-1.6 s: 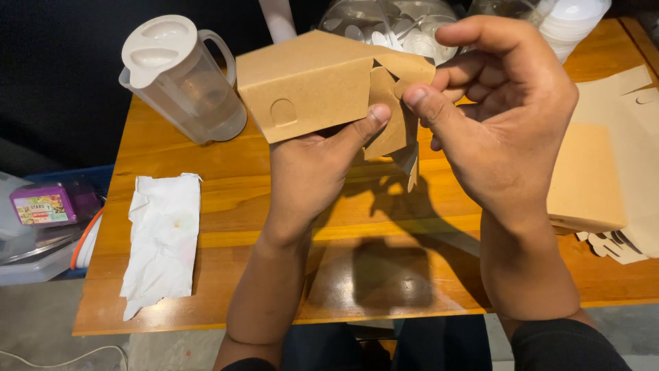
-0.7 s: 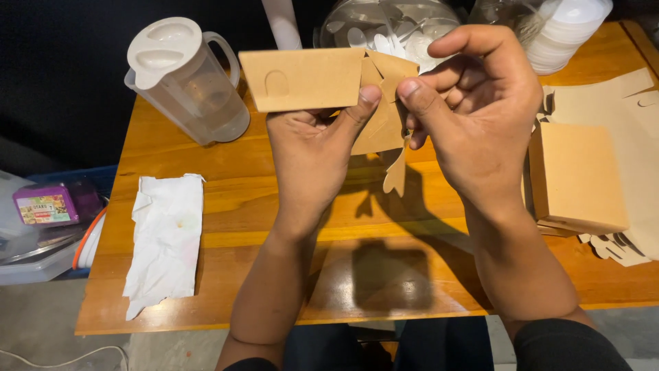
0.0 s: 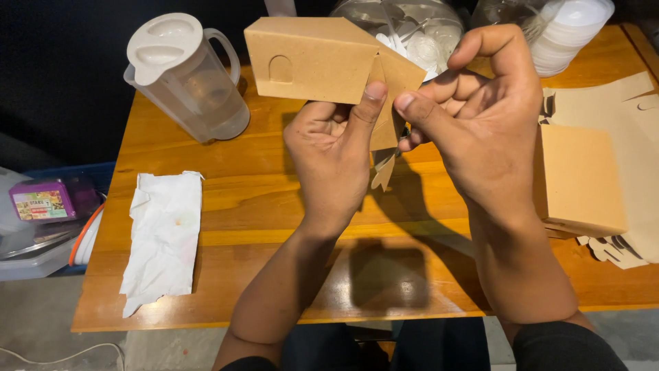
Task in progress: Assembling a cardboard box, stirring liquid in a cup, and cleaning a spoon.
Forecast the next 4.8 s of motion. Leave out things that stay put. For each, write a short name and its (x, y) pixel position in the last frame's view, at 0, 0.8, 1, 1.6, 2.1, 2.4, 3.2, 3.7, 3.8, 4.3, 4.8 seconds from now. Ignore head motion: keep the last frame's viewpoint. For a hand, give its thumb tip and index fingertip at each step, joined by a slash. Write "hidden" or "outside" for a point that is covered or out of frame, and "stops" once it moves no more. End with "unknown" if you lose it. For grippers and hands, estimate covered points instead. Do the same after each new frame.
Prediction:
brown cardboard takeaway box: (332, 70) (311, 68) (306, 80) (306, 80) (303, 82) (309, 87) (378, 107) (327, 76) (327, 68) (341, 134) (351, 110)
left hand: (378, 89)/(374, 116) (359, 79)/(352, 88) (357, 82)/(333, 76) (373, 95)/(356, 80) (368, 88)/(353, 67) (371, 88)/(365, 76) (450, 179)/(418, 132) (326, 72)/(327, 114) (339, 86)/(336, 123) (339, 76)/(346, 79) (380, 109)/(364, 56)
right hand: (399, 94)/(456, 69) (375, 139)/(404, 144) (387, 117)/(411, 130) (386, 107)/(405, 130) (379, 95)/(400, 100) (397, 95)/(414, 99) (430, 59)/(434, 5) (375, 152)/(394, 118) (358, 148)/(393, 99) (394, 118)/(400, 105) (381, 108)/(387, 93)

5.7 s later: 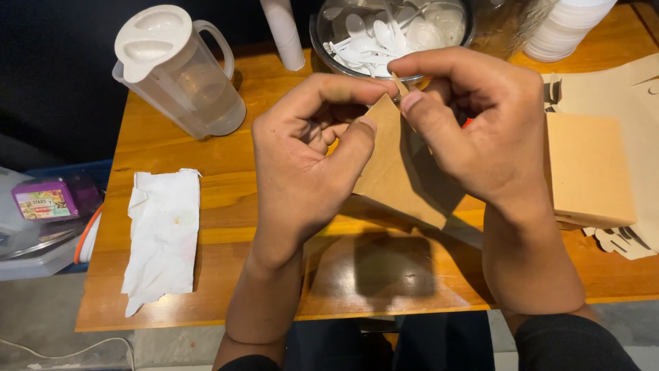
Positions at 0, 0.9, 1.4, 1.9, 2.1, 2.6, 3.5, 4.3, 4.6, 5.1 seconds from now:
brown cardboard takeaway box: (396, 165) (385, 148) (372, 90) (397, 95) (399, 91) (389, 87) (370, 115) (344, 136) (325, 111) (336, 106)
left hand: (366, 116)/(382, 98) (378, 93)/(337, 42) (385, 106)/(387, 66) (403, 113)/(394, 80) (398, 100)/(391, 76) (392, 96)/(383, 67) (378, 88)/(364, 74) (322, 63)/(311, 38) (308, 59)/(291, 38) (339, 75)/(333, 60)
right hand: (410, 94)/(394, 72) (430, 88)/(412, 75) (401, 80)/(417, 51) (416, 58)/(442, 46) (435, 53)/(455, 42) (405, 66)/(445, 39) (396, 81)/(437, 45) (396, 139)/(361, 107) (388, 153)/(364, 115) (378, 93)/(399, 113)

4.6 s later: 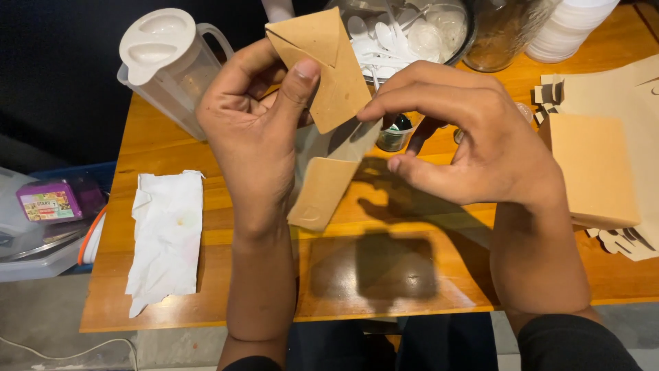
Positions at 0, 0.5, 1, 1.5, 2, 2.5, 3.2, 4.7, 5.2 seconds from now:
brown cardboard takeaway box: (327, 113) (340, 108) (341, 91) (345, 89) (391, 79) (417, 64) (408, 66) (287, 125) (283, 140)
left hand: (311, 62)/(295, 42) (341, 78)/(336, 62) (352, 80)/(347, 67) (356, 79)/(343, 68) (393, 147)/(407, 160) (263, 47)/outside (397, 135)/outside (305, 146)/(279, 133) (247, 174)/(240, 166)
right hand: (390, 154)/(366, 117) (380, 96)/(401, 115) (374, 94)/(393, 93) (389, 85)/(402, 86) (478, 47)/outside (594, 21)/outside (460, 58)/outside (393, 43)/(390, 45) unknown

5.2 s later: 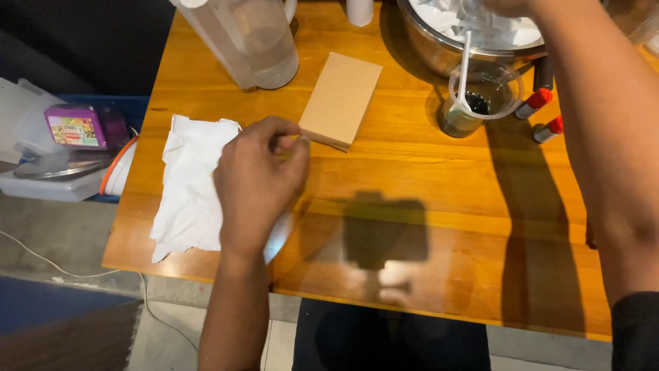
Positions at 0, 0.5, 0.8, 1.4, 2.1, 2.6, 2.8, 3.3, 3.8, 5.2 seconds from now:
white plastic spoon: hidden hidden (417, 191) (502, 149) outside hidden hidden (573, 31) (529, 25) outside
white paper napkin with yellow-green stain: (191, 185) (196, 195) (196, 187) (162, 156) outside hidden outside outside (652, 84) (578, 87)
left hand: (302, 139)/(294, 129) (209, 155)/(189, 156) (188, 168)/(156, 165) (120, 127)/(54, 90) (567, 71)/(579, 14) (578, 66)/outside (527, 39)/(491, 67) (586, 80)/(594, 63) (588, 68)/(554, 88) (528, 43)/outside

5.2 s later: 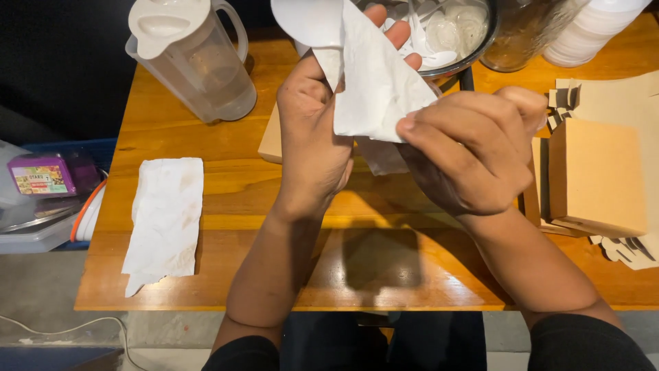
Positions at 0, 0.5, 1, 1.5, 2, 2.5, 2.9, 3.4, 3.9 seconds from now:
white plastic spoon: (314, 23) (304, 24) (275, 18) (308, 27) (337, 24) (334, 3) (263, 1) (167, 9) (279, 11)
white paper napkin with yellow-green stain: (379, 88) (364, 77) (358, 65) (356, 66) (394, 130) (385, 110) (368, 83) (335, 46) (357, 55)
left hand: (379, 64)/(381, 18) (343, 49)/(379, 9) (340, 49)/(352, 6) (346, 47)/(365, 7) (353, 51)/(380, 40) (361, 57)/(360, 33) (309, 30)/(301, 24) (239, 27)/(222, 6) (333, 37)/(323, 43)
right hand: (407, 127)/(405, 121) (371, 125)/(367, 115) (356, 133)/(358, 116) (395, 108)/(383, 112) (416, 110)/(375, 81) (409, 143)/(385, 69) (477, 70)/(490, 53) (410, 89)/outside (368, 117)/(385, 70)

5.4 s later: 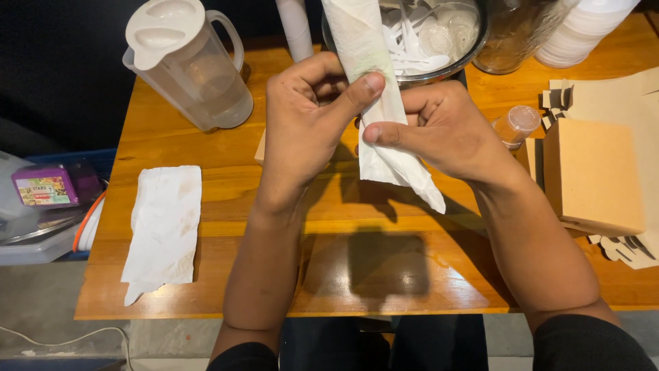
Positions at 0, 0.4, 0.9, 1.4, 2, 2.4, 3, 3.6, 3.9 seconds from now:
white paper napkin with yellow-green stain: (383, 103) (351, 74) (330, 51) (337, 58) (363, 53) (381, 51) (397, 60) (419, 49) (426, 47)
left hand: (378, 74)/(375, 78) (339, 51)/(337, 52) (315, 37)/(314, 51) (323, 41)/(318, 56) (375, 72)/(352, 115) (395, 87)/(387, 99) (395, 100)/(388, 92) (401, 105)/(367, 76) (406, 98)/(386, 83)
right hand: (365, 135)/(405, 147) (395, 186)/(408, 136) (359, 113)/(354, 90) (369, 111)/(390, 61) (418, 99)/(393, 96) (411, 88)/(393, 70) (409, 87)/(392, 93) (409, 83)/(411, 103) (426, 65)/(419, 66)

